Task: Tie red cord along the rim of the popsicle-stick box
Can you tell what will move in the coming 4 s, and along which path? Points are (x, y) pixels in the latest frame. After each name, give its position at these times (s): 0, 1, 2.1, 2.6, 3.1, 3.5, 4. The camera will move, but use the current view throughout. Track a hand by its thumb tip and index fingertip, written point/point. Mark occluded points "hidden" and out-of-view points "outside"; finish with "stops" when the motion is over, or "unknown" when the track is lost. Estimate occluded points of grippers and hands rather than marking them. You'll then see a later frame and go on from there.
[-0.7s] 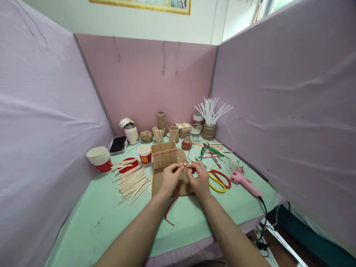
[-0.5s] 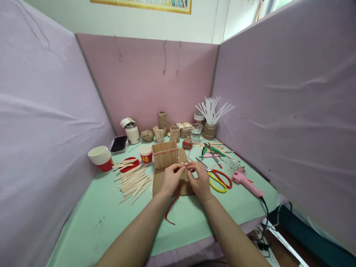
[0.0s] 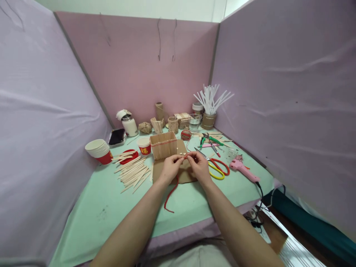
red cord: (177, 183) (176, 184) (184, 156) (185, 155) (186, 157) (182, 176) (182, 177)

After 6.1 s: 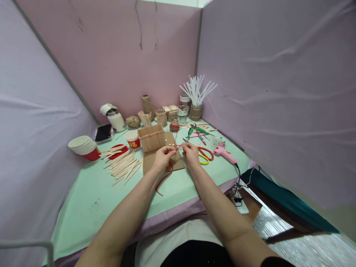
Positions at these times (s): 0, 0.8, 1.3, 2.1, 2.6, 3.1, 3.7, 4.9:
right hand: (183, 142)/(183, 146) (177, 147)/(177, 147) (181, 144)/(183, 150) (180, 144)/(179, 147) (181, 143)/(182, 145) (181, 143)/(179, 144) (178, 145)/(178, 145) (177, 146)/(176, 148)

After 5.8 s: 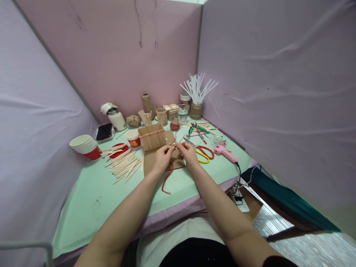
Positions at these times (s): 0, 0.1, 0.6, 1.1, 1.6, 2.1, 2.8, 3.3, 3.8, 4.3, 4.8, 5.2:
left hand: (174, 147)/(175, 150) (174, 147)/(176, 150) (173, 147)/(175, 149) (173, 147)/(175, 148) (174, 148)/(175, 148) (175, 148)/(177, 149) (176, 149)/(178, 151) (180, 151)/(180, 154) (179, 149)/(179, 150) (181, 152)/(182, 155) (181, 159)/(182, 163) (177, 149)/(178, 151)
right hand: (178, 143)/(178, 148) (177, 144)/(178, 148) (176, 145)/(178, 146) (176, 146)/(178, 146) (177, 145)/(178, 146) (178, 146)/(179, 147) (178, 145)/(179, 147) (182, 142)/(183, 145) (182, 146)/(177, 143) (190, 142)/(187, 143) (193, 141)/(191, 140) (186, 146)/(189, 138)

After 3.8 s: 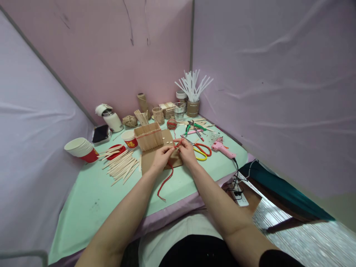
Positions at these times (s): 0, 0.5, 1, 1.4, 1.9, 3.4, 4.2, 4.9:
left hand: (175, 148)/(176, 149) (177, 151)/(179, 154) (177, 158)/(178, 161) (173, 148)/(174, 149) (169, 148)/(172, 147) (174, 148)/(176, 148) stops
right hand: (179, 145)/(174, 141) (187, 141)/(184, 141) (190, 139)/(187, 139) (183, 144)/(186, 136) (171, 147)/(175, 146) (177, 142)/(177, 142) stops

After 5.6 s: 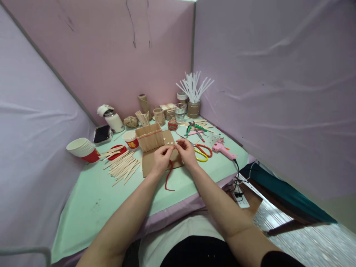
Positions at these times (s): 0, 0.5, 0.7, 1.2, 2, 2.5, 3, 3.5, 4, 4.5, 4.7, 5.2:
right hand: (176, 144)/(176, 142) (174, 147)/(172, 148) (174, 147)/(170, 148) (175, 147)/(172, 149) (184, 143)/(183, 145) (184, 142)/(179, 138) (184, 142)/(182, 145) (181, 144)/(179, 141) (176, 146)/(175, 149) (179, 143)/(178, 145) (179, 142)/(177, 143) (176, 144)/(176, 146)

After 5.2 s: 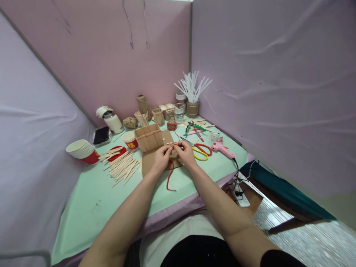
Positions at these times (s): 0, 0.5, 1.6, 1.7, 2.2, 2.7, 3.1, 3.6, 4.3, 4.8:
right hand: (175, 144)/(175, 146) (177, 142)/(177, 147) (174, 146)/(173, 147) (174, 147)/(173, 148) (187, 140)/(184, 146) (175, 146)/(175, 147) (175, 146)/(174, 147) (174, 150)/(174, 150) (176, 144)/(176, 146) (177, 143)/(177, 146)

